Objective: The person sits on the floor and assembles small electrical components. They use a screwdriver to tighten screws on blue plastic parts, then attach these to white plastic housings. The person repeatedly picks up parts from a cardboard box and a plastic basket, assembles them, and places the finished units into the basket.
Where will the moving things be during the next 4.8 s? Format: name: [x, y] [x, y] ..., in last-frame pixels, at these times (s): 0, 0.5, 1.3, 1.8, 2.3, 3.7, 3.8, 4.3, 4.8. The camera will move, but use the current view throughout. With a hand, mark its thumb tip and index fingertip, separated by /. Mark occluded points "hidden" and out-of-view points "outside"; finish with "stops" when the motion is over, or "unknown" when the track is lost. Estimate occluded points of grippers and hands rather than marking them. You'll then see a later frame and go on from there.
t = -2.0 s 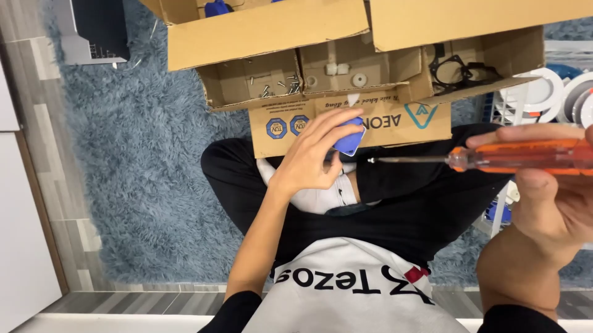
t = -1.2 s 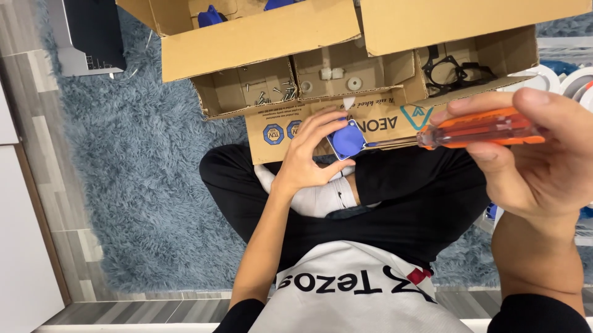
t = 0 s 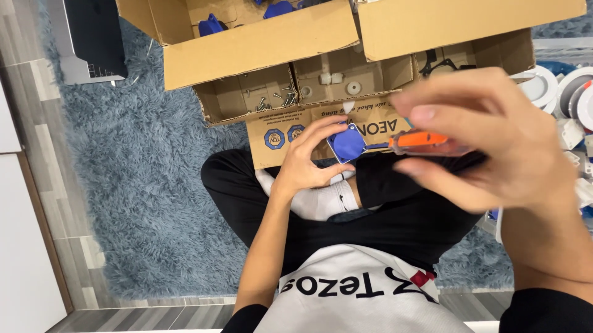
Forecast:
orange-handled screwdriver: [422, 143] [435, 139] [440, 148] [436, 144] [435, 149] [428, 150] [425, 148] [432, 149] [424, 149]
right hand: [402, 160]/[414, 115] [404, 150]/[436, 110] [451, 167]/[445, 110] [388, 149]/[428, 117] [445, 165]/[433, 110] [396, 162]/[417, 124] [386, 158]/[418, 118] [438, 164]/[417, 123] [392, 155]/[416, 120]

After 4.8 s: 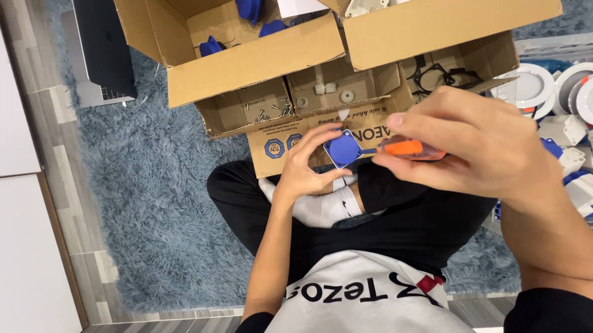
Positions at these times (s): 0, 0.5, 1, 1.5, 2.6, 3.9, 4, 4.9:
orange-handled screwdriver: [406, 149] [404, 149] [402, 150] [460, 159] [301, 107] [421, 210] [424, 210] [438, 207]
small silver screw: hidden hidden hidden hidden hidden [301, 198] [303, 198] [330, 215]
left hand: [353, 174]/[341, 133] [354, 172]/[342, 133] [353, 175]/[342, 133] [351, 172]/[339, 134] [341, 154]/[330, 133] [301, 200]/[302, 189] [304, 201]/[304, 190] [329, 214]/[332, 209]
right hand: [378, 157]/[394, 122] [420, 161]/[389, 130] [376, 155]/[388, 123] [462, 170]/[454, 139] [311, 119]/[312, 114] [475, 229]/[493, 212] [478, 226]/[496, 211] [478, 218]/[500, 190]

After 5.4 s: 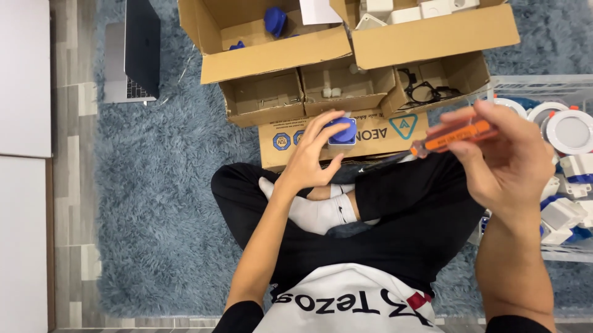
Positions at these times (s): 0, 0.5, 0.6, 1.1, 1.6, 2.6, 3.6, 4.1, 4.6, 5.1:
orange-handled screwdriver: [440, 141] [425, 98] [420, 95] [394, 98] [403, 91] [401, 92] [399, 96] [395, 96] [397, 98] [395, 103]
small silver screw: [346, 169] [365, 139] [365, 138] [364, 135] hidden hidden hidden hidden hidden hidden
left hand: [341, 153]/[348, 127] [352, 156]/[348, 120] [354, 159]/[348, 121] stops
right hand: [455, 138]/[477, 104] [432, 92]/[456, 50] [427, 89]/[448, 49] [404, 103]/[400, 57] [370, 97]/[401, 54] [372, 99]/[390, 60] [367, 101]/[382, 68] [397, 107]/[378, 62] [372, 105]/[381, 72] [391, 118]/[382, 69]

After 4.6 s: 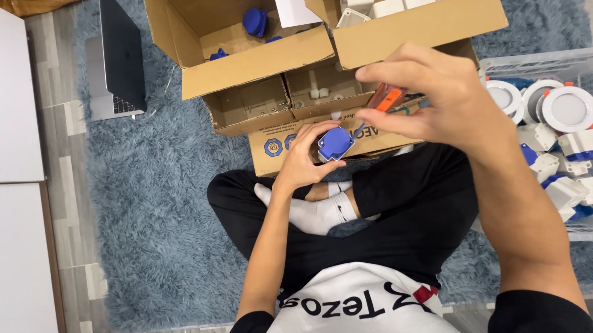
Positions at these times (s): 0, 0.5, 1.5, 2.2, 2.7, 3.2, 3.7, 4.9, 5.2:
orange-handled screwdriver: [381, 104] [379, 110] [411, 90] [304, 92] [297, 90] [389, 109] [416, 164] [454, 157] [468, 152]
small silver screw: hidden hidden hidden hidden hidden [275, 111] [302, 165] [336, 189] [345, 179]
left hand: [347, 164]/[338, 125] [347, 163]/[338, 125] [347, 165]/[334, 128] [350, 161]/[333, 126] [348, 154]/[333, 121] [340, 167]/[322, 127] [302, 178]/[297, 158] [335, 188]/[335, 188] [343, 182]/[340, 149]
right hand: [356, 111]/[362, 78] [377, 125]/[361, 78] [414, 85]/[458, 40] [311, 101]/[327, 88] [307, 96]/[322, 81] [413, 106]/[441, 96] [457, 160]/[477, 150] [482, 148]/[507, 124] [493, 145]/[530, 120]

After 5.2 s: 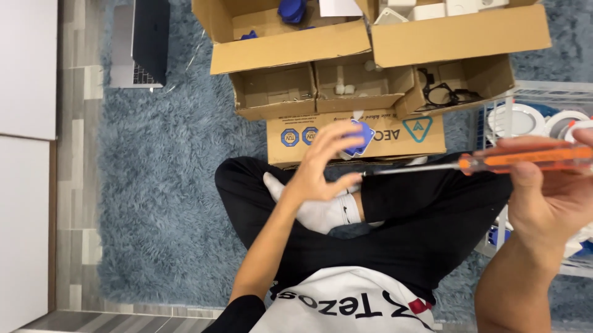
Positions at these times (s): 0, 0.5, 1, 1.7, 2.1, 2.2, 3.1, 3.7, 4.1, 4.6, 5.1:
orange-handled screwdriver: [496, 161] [472, 124] [449, 105] [423, 106] [420, 107] [417, 108] [415, 107] [406, 111] stops
small silver screw: [362, 174] [374, 156] [376, 142] [375, 142] [375, 142] [376, 141] [372, 142] hidden hidden hidden hidden
left hand: [361, 175]/[363, 142] [370, 163]/[368, 128] [375, 162]/[364, 130] [375, 163]/[364, 128] [375, 162]/[364, 128] [375, 162]/[363, 128] [370, 164]/[364, 127] [366, 164]/[365, 126] stops
right hand: [523, 157]/[568, 135] [478, 120]/[535, 78] [453, 105]/[493, 58] [399, 119]/[430, 67] [380, 127]/[417, 71] [388, 121]/[415, 71] [380, 114]/[418, 67] [394, 129]/[395, 78] [363, 119]/[400, 76] [411, 122]/[397, 73] [364, 123]/[394, 84]

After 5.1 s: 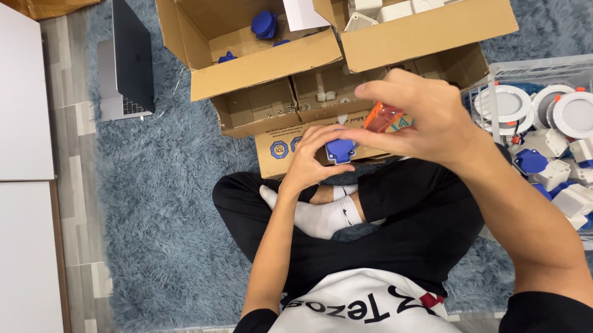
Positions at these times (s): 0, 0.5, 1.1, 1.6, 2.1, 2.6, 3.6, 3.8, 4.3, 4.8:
orange-handled screwdriver: [378, 120] [382, 121] [382, 121] [377, 122] [378, 119] [376, 124] [407, 130] [488, 148] [391, 176] [368, 189]
right hand: [341, 133]/[362, 95] [390, 128]/[359, 95] [338, 135]/[365, 91] [382, 135]/[354, 91] [350, 128]/[365, 94] [387, 131]/[354, 94] [378, 141]/[405, 97] [465, 145]/[544, 103] [394, 182]/[412, 170] [368, 194]/[371, 189]

